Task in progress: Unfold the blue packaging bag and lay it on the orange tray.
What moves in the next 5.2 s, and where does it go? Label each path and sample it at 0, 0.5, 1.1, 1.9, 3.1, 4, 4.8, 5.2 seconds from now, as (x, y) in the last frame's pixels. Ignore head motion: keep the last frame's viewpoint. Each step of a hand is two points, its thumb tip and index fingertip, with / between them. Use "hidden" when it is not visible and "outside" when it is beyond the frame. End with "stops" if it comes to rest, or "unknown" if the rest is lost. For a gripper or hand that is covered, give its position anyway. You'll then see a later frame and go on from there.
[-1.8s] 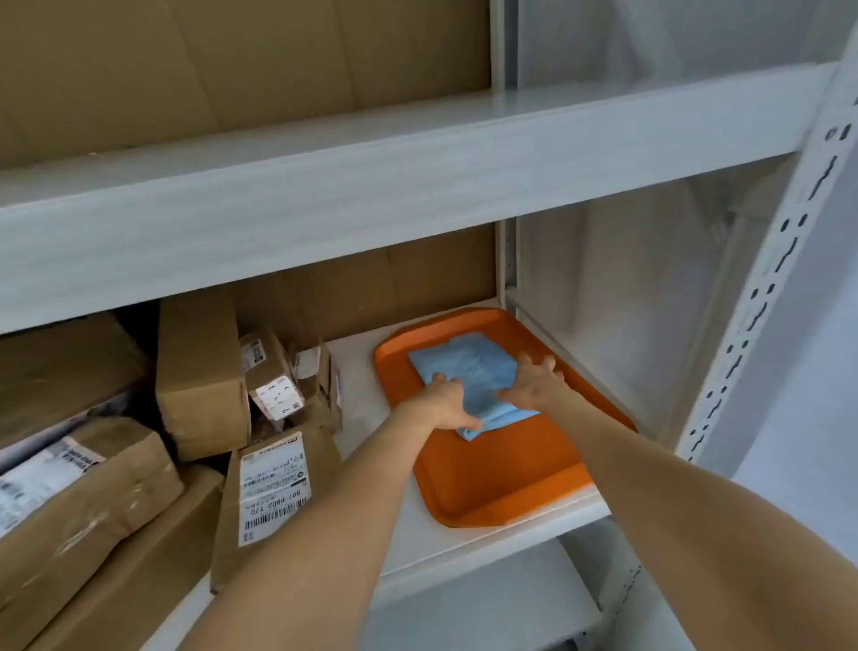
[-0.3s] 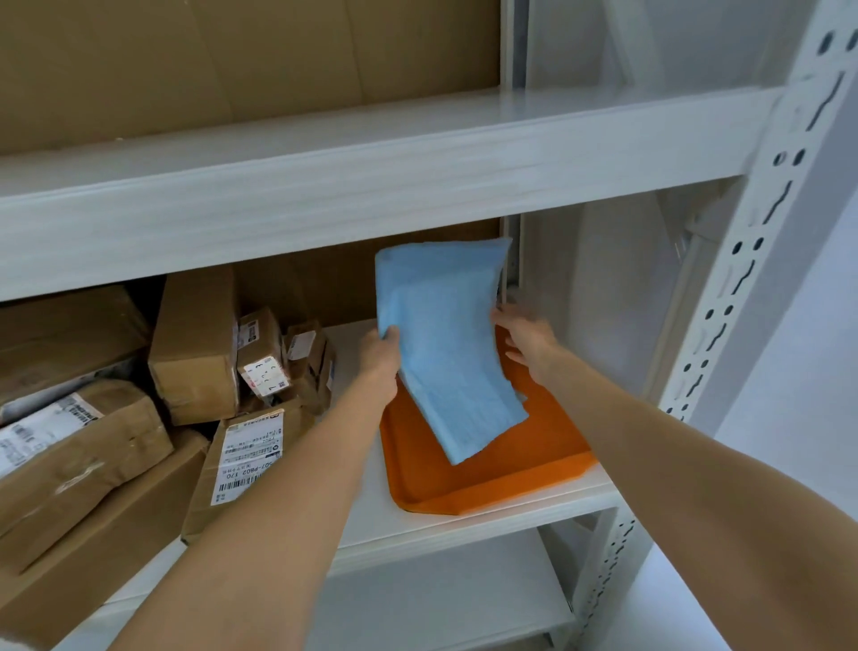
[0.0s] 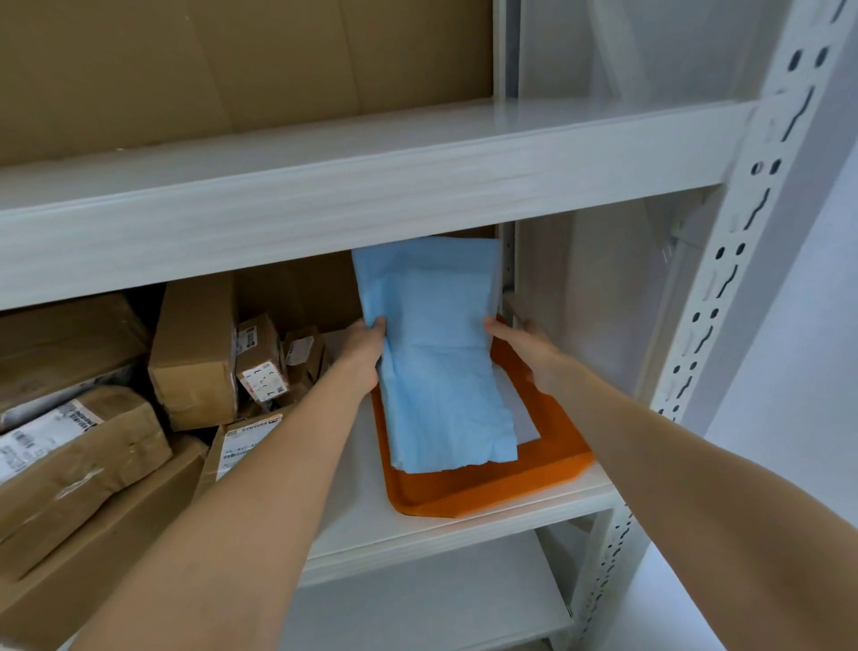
blue and white packaging sheet: (437, 353) (428, 371) (439, 388) (438, 406) (445, 382) (444, 377) (449, 396) (445, 395)
orange plastic tray: (480, 423) (480, 423) (480, 423) (480, 423) (480, 423) (480, 423) (469, 415) (455, 416)
left hand: (383, 317)/(390, 316) (397, 323)/(400, 332) (393, 355)/(379, 353) (448, 370)/(433, 388) (423, 295)/(424, 260) (476, 442)/(470, 436) (500, 507)/(483, 483) (452, 523)/(446, 492)
right hand: (480, 318)/(512, 321) (457, 341)/(473, 360) (470, 359)/(476, 365) (473, 363)/(475, 354) (481, 429)/(491, 407) (475, 433)/(499, 432) (505, 463)/(509, 468) (475, 486)/(468, 482)

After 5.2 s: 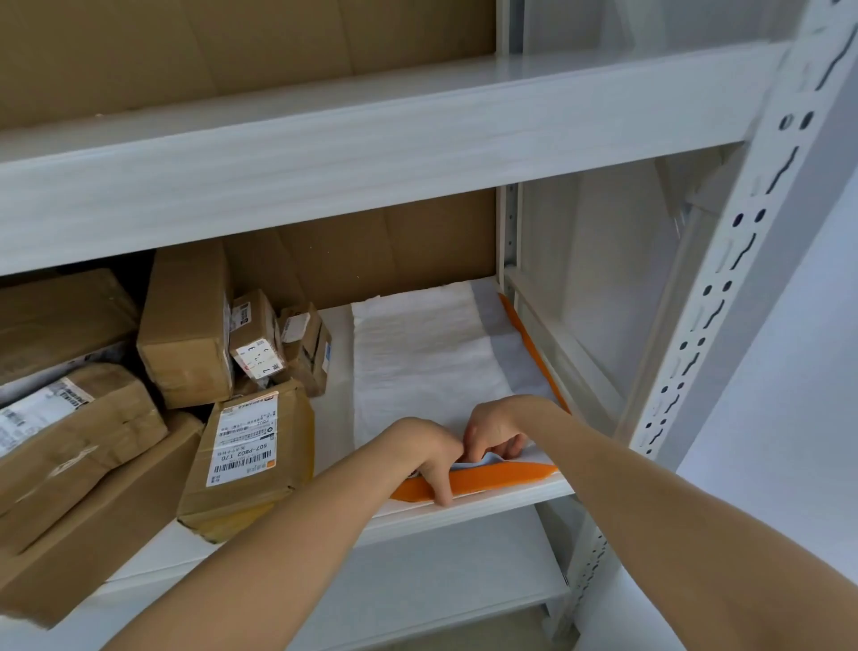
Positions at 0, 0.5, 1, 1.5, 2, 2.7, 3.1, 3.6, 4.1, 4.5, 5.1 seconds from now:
blue and white packaging sheet: (444, 372) (437, 381) (443, 388) (439, 389) (439, 375) (440, 379) (445, 376) (440, 377) (441, 378) (437, 390) (441, 395)
left hand: (450, 499)/(444, 469) (433, 399)/(413, 354) (456, 396)/(439, 359) (455, 396)/(441, 357) (462, 440)/(460, 391) (439, 490)/(436, 467) (425, 484)/(423, 462) (431, 469)/(443, 408) (432, 485)/(452, 460) (451, 487)/(443, 486) (432, 392)/(422, 373)
right hand: (473, 463)/(466, 458) (461, 391)/(469, 351) (459, 380)/(474, 343) (467, 368)/(492, 341) (465, 418)/(474, 380) (480, 484)/(481, 458) (484, 464)/(494, 456) (457, 426)/(465, 386) (460, 444)/(463, 388) (471, 449)/(466, 396) (465, 372)/(486, 349)

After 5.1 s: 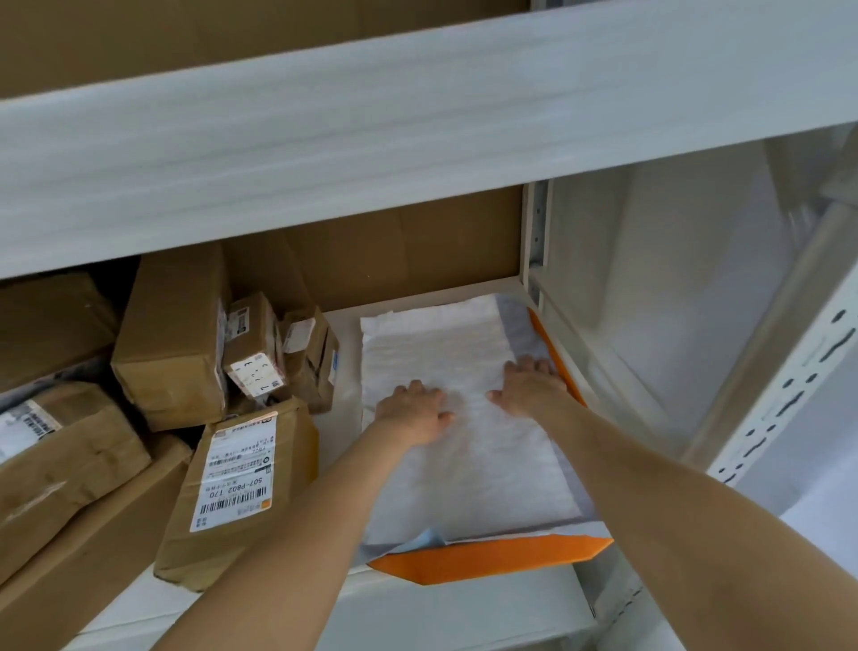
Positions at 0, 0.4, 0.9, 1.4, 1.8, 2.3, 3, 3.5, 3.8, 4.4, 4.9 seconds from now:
blue and white packaging sheet: (461, 413) (465, 420) (465, 421) (465, 419) (460, 412) (463, 405) (467, 409) (475, 387) stops
orange plastic tray: (466, 435) (466, 435) (466, 435) (466, 435) (466, 435) (466, 435) (479, 444) (489, 412) (486, 405) stops
left hand: (452, 412)/(439, 388) (447, 389)/(428, 360) (449, 367)/(424, 341) (452, 393)/(440, 364) (464, 446)/(453, 406) (444, 495)/(447, 442) (496, 575)/(488, 535) (514, 516)/(496, 500) (524, 515)/(493, 492) (484, 530)/(461, 504) (469, 499)/(457, 479)
right hand: (488, 388)/(511, 360) (479, 368)/(499, 339) (458, 357)/(477, 327) (466, 387)/(473, 354) (472, 442)/(479, 395) (505, 490)/(497, 425) (527, 582)/(511, 527) (542, 525)/(517, 476) (527, 523)/(506, 472) (509, 519)/(501, 466) (451, 514)/(466, 474)

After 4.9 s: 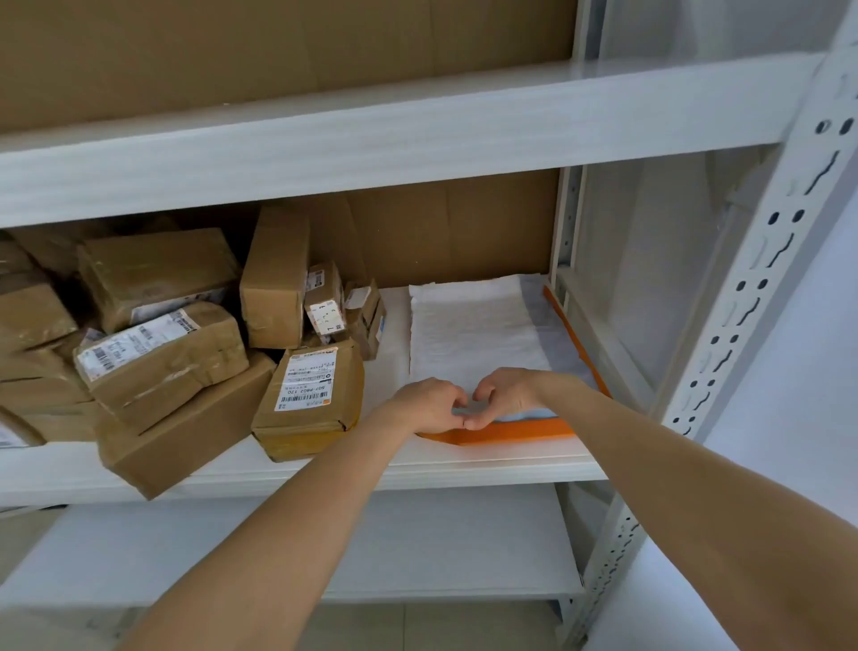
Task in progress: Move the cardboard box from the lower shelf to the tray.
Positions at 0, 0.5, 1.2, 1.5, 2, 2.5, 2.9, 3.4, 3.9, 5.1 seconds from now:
blue and white packaging sheet: (493, 346) (480, 359) stops
cardboard box with yellow tape: (310, 397) (310, 397) (321, 399) (322, 401) (350, 394) (413, 304) (449, 287) (480, 280) (498, 291) (499, 294)
left hand: (475, 421)/(468, 411) (391, 373)/(404, 360) (286, 385)/(280, 377) (305, 396)/(302, 389) (323, 379)/(320, 390) (371, 290)/(359, 312) (417, 291)/(411, 315) (448, 274)/(441, 286) (463, 298)/(468, 299) (310, 265)/(322, 246)
right hand: (459, 425)/(475, 409) (407, 357)/(431, 331) (310, 380)/(362, 384) (314, 382)/(353, 397) (334, 367)/(366, 382) (411, 300)/(435, 318) (427, 290)/(463, 308) (519, 273)/(550, 289) (534, 286)/(542, 294) (335, 269)/(377, 259)

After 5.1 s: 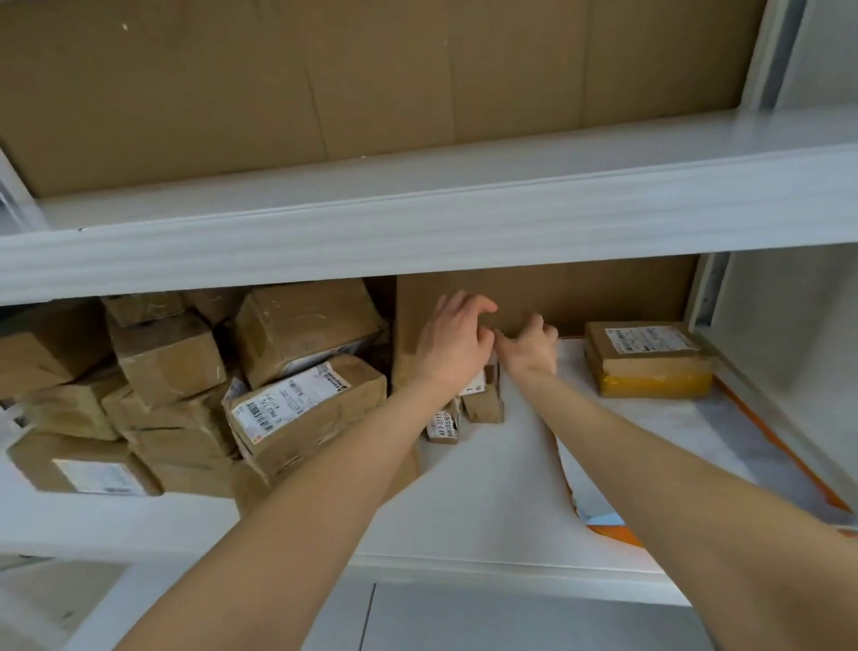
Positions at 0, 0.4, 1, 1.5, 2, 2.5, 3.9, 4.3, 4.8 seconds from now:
plain taped cardboard box: (308, 326) (308, 326) (333, 310) (345, 312) (337, 308) (453, 296) (681, 408) (677, 407) (674, 403)
left hand: (480, 323)/(490, 302) (376, 321)/(385, 302) (323, 357)/(248, 270) (298, 361)/(266, 274) (309, 369)/(304, 273) (361, 285)/(322, 250) (648, 399)/(633, 400) (638, 406)/(638, 404) (637, 405)/(638, 402)
right hand: (490, 325)/(528, 315) (415, 315)/(451, 298) (340, 346)/(368, 317) (300, 326)/(335, 331) (335, 255)/(333, 291) (423, 259)/(472, 289) (732, 390)/(745, 408) (728, 392)/(739, 408) (727, 402)/(739, 408)

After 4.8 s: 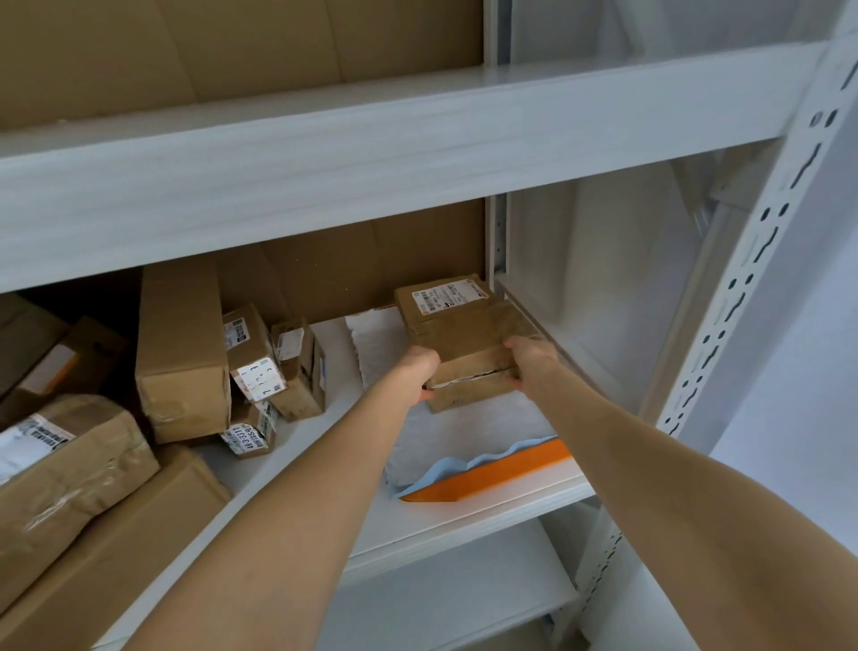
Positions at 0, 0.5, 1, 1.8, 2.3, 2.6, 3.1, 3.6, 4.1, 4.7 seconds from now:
plain taped cardboard box: (476, 352) (471, 357) (458, 366) stops
cardboard box with two white labels: (64, 477) (64, 477) (64, 477) (64, 477) (63, 488) (55, 490) (27, 413) (111, 348) (334, 294) (461, 296)
left hand: (435, 365)/(439, 361) (420, 353)/(420, 349) (240, 324)/(263, 296) (18, 437)/(17, 394) outside outside outside outside/(16, 328) (232, 266)/(262, 296) (414, 310)/(393, 302)
right hand: (505, 343)/(516, 346) (508, 326)/(549, 316) (292, 304)/(322, 265) (31, 391)/(76, 366) outside/(90, 458) outside/(42, 488) outside (42, 291)/(79, 324) (335, 258)/(355, 279) (524, 276)/(554, 305)

